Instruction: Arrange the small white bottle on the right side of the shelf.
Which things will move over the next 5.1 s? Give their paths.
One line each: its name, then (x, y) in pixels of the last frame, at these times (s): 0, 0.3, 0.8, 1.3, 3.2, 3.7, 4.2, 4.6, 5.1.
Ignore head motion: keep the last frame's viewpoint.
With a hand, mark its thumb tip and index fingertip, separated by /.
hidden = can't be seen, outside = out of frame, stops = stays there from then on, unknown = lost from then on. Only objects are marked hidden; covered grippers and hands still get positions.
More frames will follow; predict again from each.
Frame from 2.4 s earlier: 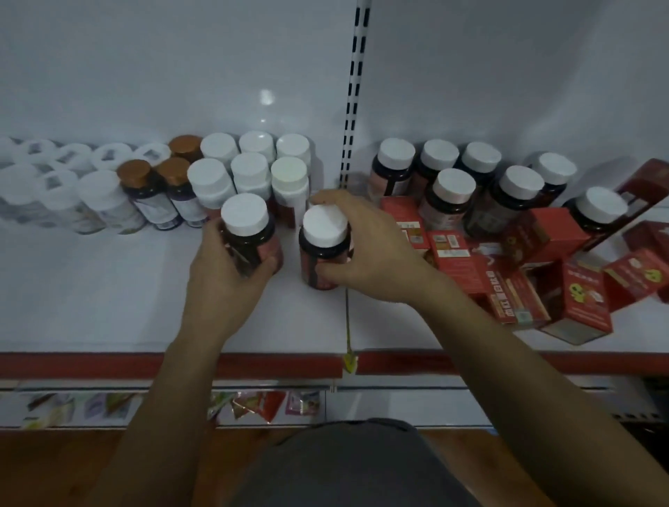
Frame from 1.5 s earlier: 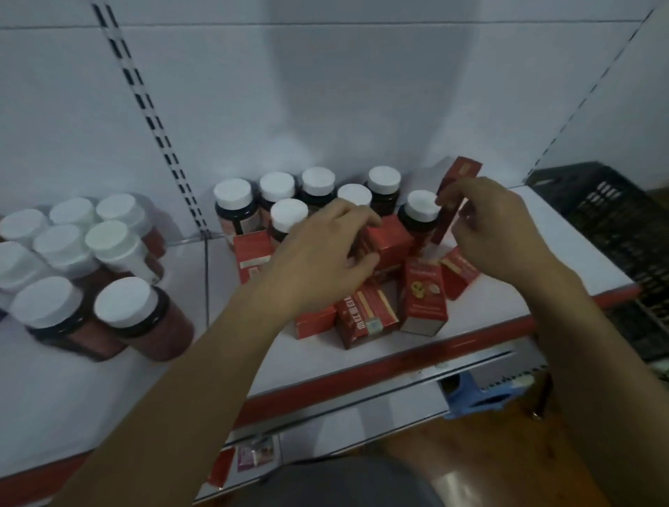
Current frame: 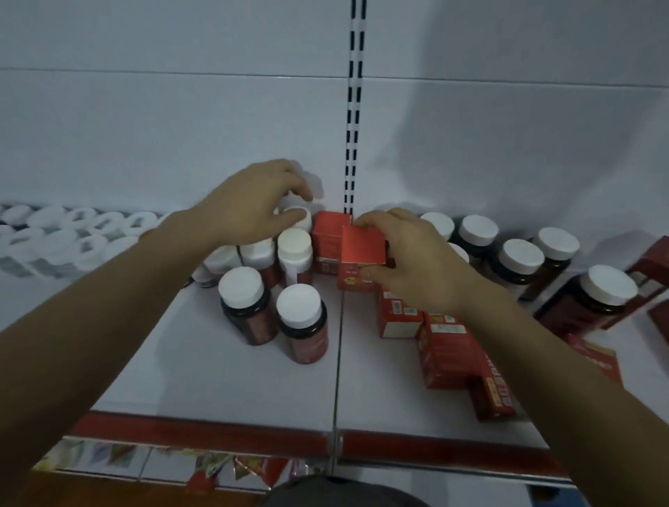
small red box: (330, 238) (330, 238) (330, 238) (330, 238) (330, 238) (330, 238) (330, 238) (323, 225) (328, 227)
small red box: (362, 256) (337, 265) (330, 260) (326, 266) (326, 266) (326, 266) (319, 265) (313, 264) (320, 262)
small white bottle with red label: (222, 259) (222, 259) (222, 259) (222, 259) (231, 261) (176, 302) (120, 344) stops
small white bottle with red label: (259, 257) (259, 257) (259, 257) (259, 257) (259, 257) (255, 255) (250, 253) (247, 251) (250, 259)
small white bottle with cream cap: (296, 255) (296, 255) (296, 255) (296, 255) (290, 257) (121, 256) (109, 332) stops
small white bottle with red label: (230, 219) (230, 219) (230, 219) (230, 219) (238, 223) (186, 262) (132, 301) stops
small white bottle with red label: (265, 216) (265, 216) (265, 216) (265, 216) (265, 216) hidden hidden hidden (278, 222)
small white bottle with red label: (298, 218) (298, 218) (298, 218) (298, 218) (291, 217) (142, 199) (129, 291) stops
left hand: (303, 214)/(306, 200) (277, 253)/(278, 232) (263, 242)/(269, 221) (198, 230)/(208, 216) (212, 286)/(238, 249) unknown
right hand: (359, 271)/(356, 219) (338, 274)/(335, 228) (332, 283)/(342, 213) (327, 264)/(326, 224) (280, 273)/(279, 245) (96, 272)/(105, 228) (82, 287)/(98, 246) (295, 240)/(309, 213) (328, 283)/(307, 223)

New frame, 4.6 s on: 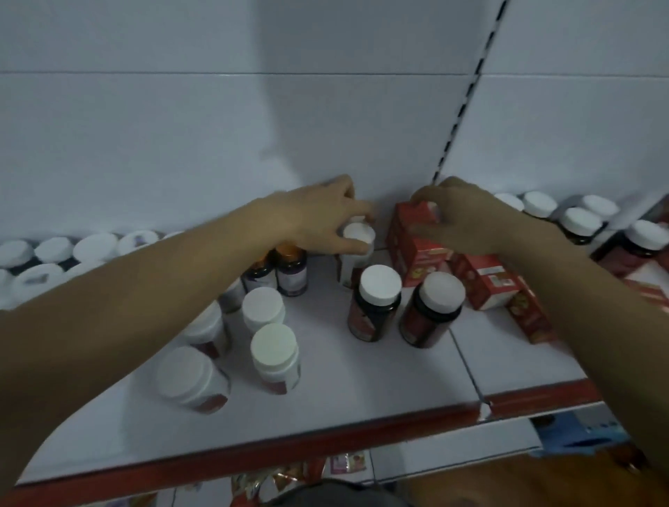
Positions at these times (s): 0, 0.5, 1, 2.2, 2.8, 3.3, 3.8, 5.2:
small red box: (414, 216) (412, 218) (357, 205) (330, 221) stops
small red box: (422, 254) (422, 251) (378, 236) (402, 251) (402, 251) (402, 251) (402, 251) (349, 260)
small red box: (486, 280) (486, 280) (486, 280) (486, 280) (486, 280) (496, 266) (507, 249) (378, 234)
small red box: (531, 314) (531, 314) (531, 314) (531, 314) (532, 311) (559, 291) (584, 274) (426, 204)
small white bottle with red label: (356, 251) (352, 259) (320, 203) (520, 311) (483, 359) stops
small white bottle with red label: hidden (361, 220) (308, 159) (512, 253) (478, 274) (473, 279) stops
left hand: (368, 250)/(371, 222) (365, 265)/(357, 247) (332, 214)/(331, 177) (547, 331)/(524, 290) (513, 307)/(508, 296) unknown
right hand: (410, 233)/(407, 206) (433, 269)/(396, 216) (381, 268)/(352, 219) (561, 274)/(552, 267) (526, 302)/(531, 277) (556, 284)/(568, 254) (590, 275)/(619, 233) (429, 202)/(436, 191)

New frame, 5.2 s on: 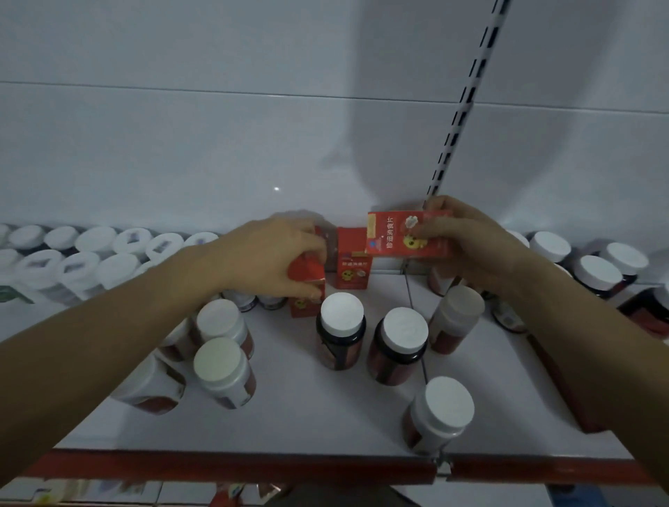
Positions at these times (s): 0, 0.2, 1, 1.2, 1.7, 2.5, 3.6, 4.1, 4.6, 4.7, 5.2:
small red box: (353, 258) (353, 258) (350, 239) (341, 238) stops
small red box: (407, 234) (382, 240) (353, 270) (340, 269) (340, 275) stops
small red box: outside outside outside outside outside outside outside (423, 243) (375, 260) stops
small white bottle with red label: (456, 319) (456, 319) (456, 319) (456, 319) (456, 319) (456, 319) (456, 319) (456, 319) (456, 319) (456, 319) (427, 274)
left hand: (323, 292)/(321, 263) (302, 294)/(316, 256) (299, 290)/(314, 259) (300, 290)/(313, 259) (361, 244)/(363, 234) outside outside (379, 301)/(358, 276) (349, 343)/(363, 289) (351, 339)/(364, 288) (356, 327)/(371, 279)
right hand: (409, 232)/(419, 221) (391, 251)/(405, 242) (359, 305)/(363, 252) (331, 307)/(340, 269) (461, 239)/(450, 223) outside outside (415, 249)/(403, 202) (387, 257)/(374, 226) (375, 255)/(377, 214) (432, 280)/(418, 250)

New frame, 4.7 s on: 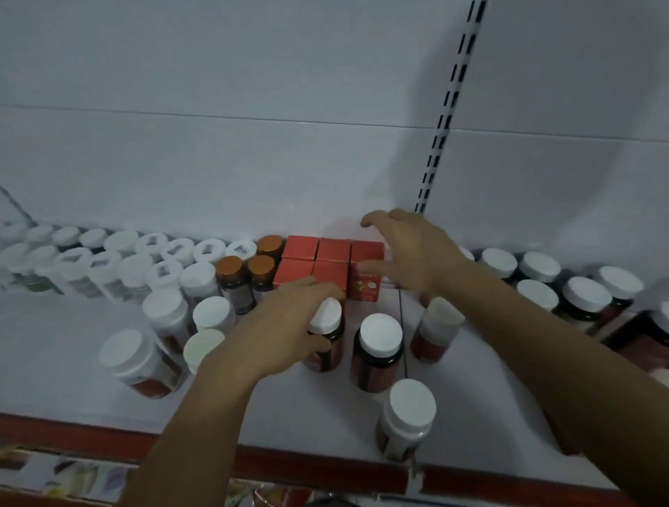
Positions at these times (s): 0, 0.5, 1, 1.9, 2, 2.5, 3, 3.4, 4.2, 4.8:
small white bottle with red label: (140, 363) (140, 363) (140, 363) (140, 363) (138, 364) (125, 368) (178, 278) (390, 234) (452, 270) (443, 295)
small white bottle with red label: (406, 418) (406, 418) (406, 418) (399, 284) (399, 291) stops
small white bottle with cream cap: (204, 349) (204, 349) (204, 349) (204, 349) (204, 349) (199, 367) (321, 259) (493, 269) (436, 267) (432, 258)
small white bottle with red label: (437, 329) (411, 286) (399, 255) stops
left hand: (330, 341)/(346, 294) (336, 330)/(351, 285) (351, 320)/(364, 285) (298, 309)/(311, 274) (265, 299)/(277, 266) (151, 365)/(143, 335) (187, 255)/(188, 222) (407, 219)/(409, 187) (465, 276)/(468, 240) (427, 270)/(430, 245)
right hand: (360, 265)/(365, 228) (414, 291)/(402, 262) (389, 295)/(406, 280) (389, 297)/(388, 263) (383, 282)/(387, 246) (157, 373)/(183, 336) (320, 236)/(328, 210) (499, 246)/(498, 223) (449, 270)/(429, 248) (461, 296)/(457, 261)

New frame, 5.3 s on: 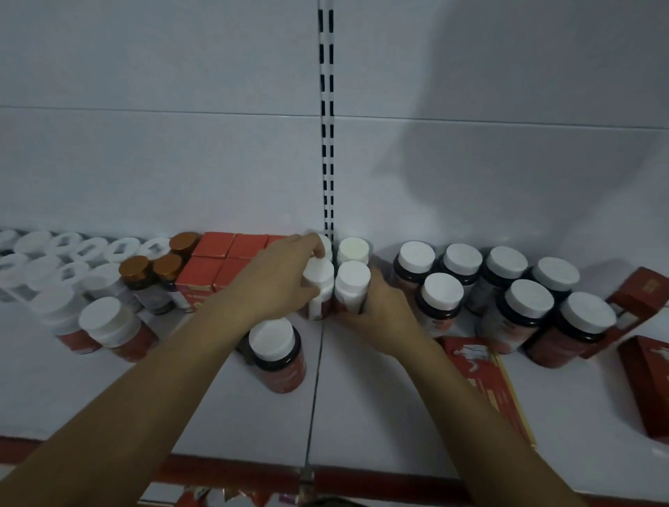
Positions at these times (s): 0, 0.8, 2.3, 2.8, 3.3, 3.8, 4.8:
small white bottle with red label: (64, 318) (64, 318) (318, 249) (379, 294) (384, 294) (380, 292) (388, 289)
small white bottle with red label: (117, 328) (117, 328) (410, 250) (385, 251) stops
left hand: (317, 288)/(321, 255) (270, 275)/(273, 255) (313, 230)/(328, 197) (383, 296)/(397, 266) (324, 283)/(328, 243) (318, 287)/(318, 263) (276, 302)/(277, 296)
right hand: (329, 313)/(357, 268) (338, 299)/(367, 226) (402, 250)/(414, 208) (389, 260)/(384, 234) (393, 295)/(391, 256) (383, 307)/(377, 253) (307, 321)/(312, 297)

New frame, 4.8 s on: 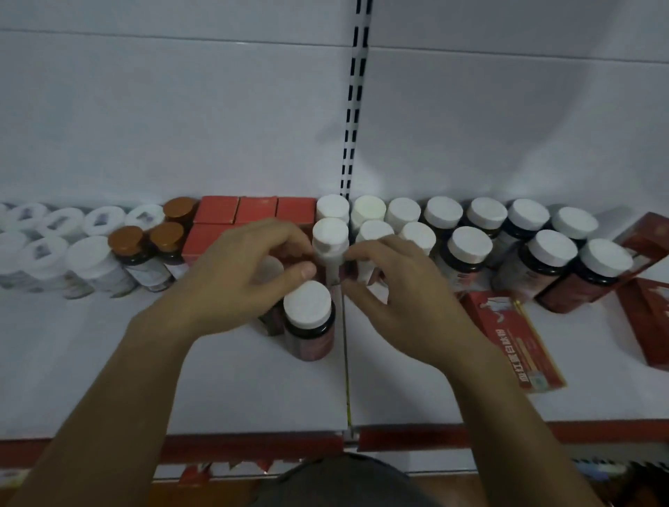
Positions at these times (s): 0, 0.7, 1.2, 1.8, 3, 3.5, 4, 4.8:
brown bottle with white cap: (270, 293) (298, 308) (403, 318) (421, 318) (525, 335) (525, 335) (525, 335) outside
brown bottle with white cap: (309, 319) (409, 304) (406, 298) (406, 298) (574, 265) outside stops
brown bottle with white cap: (464, 256) (464, 256) (481, 261) (552, 278) stops
brown bottle with white cap: (484, 220) (484, 220) (484, 220) (478, 232) (482, 216) (482, 216) (482, 216) hidden
brown bottle with white cap: (522, 225) (522, 225) (522, 225) hidden hidden (558, 226) (546, 217) (546, 217)
brown bottle with white cap: (572, 227) (572, 227) (572, 227) (572, 227) (572, 227) (586, 226) (603, 225) outside
tall dark red box: (640, 246) (640, 246) (640, 246) (640, 246) (640, 246) (640, 246) (640, 246) (628, 264)
left hand: (313, 265)/(311, 259) (306, 285)/(312, 279) (409, 295)/(412, 288) (433, 303)/(420, 280) (589, 372)/(580, 342) (561, 326)/(551, 304) (583, 287)/(573, 274) outside
right hand: (343, 283)/(345, 258) (405, 318)/(414, 258) (458, 270)/(460, 232) (490, 233)/(473, 201) (519, 242)/(504, 213) (553, 234)/(536, 221) (562, 223)/(547, 204) (622, 285)/(600, 228)

